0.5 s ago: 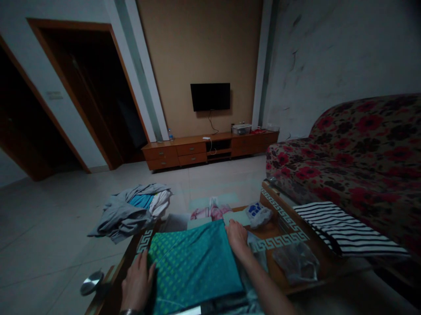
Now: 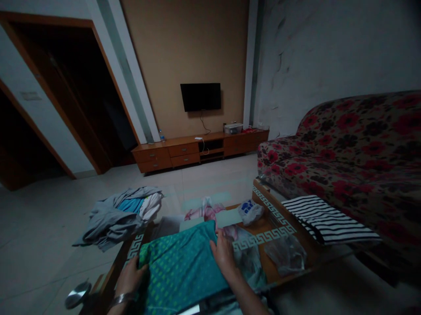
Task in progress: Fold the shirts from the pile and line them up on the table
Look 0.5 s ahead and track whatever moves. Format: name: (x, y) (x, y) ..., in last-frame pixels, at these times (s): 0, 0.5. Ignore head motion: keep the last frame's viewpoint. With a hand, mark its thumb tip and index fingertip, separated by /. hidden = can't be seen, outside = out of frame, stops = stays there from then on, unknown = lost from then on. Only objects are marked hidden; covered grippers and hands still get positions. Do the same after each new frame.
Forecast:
teal green patterned shirt: (183, 267) (196, 252)
left hand: (145, 263)/(144, 260) (168, 248)/(163, 244)
right hand: (214, 243)/(214, 232) (229, 234)/(222, 232)

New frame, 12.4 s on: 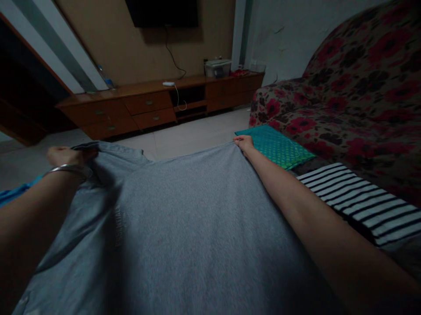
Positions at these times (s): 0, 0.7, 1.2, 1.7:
right hand: (234, 142)/(232, 139) (225, 139)/(223, 138) (208, 155)/(209, 150) (192, 178)/(194, 168)

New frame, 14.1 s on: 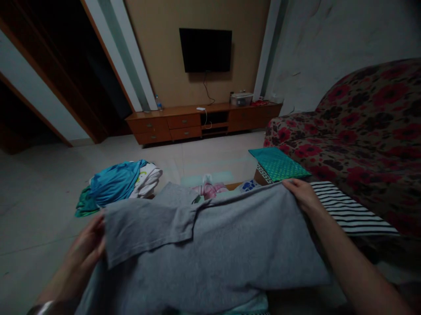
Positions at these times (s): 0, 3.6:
gray T-shirt: (207, 245) (198, 242)
left hand: (128, 209)/(140, 212) (145, 204)/(146, 201)
right hand: (277, 185)/(276, 185) (282, 216)/(280, 211)

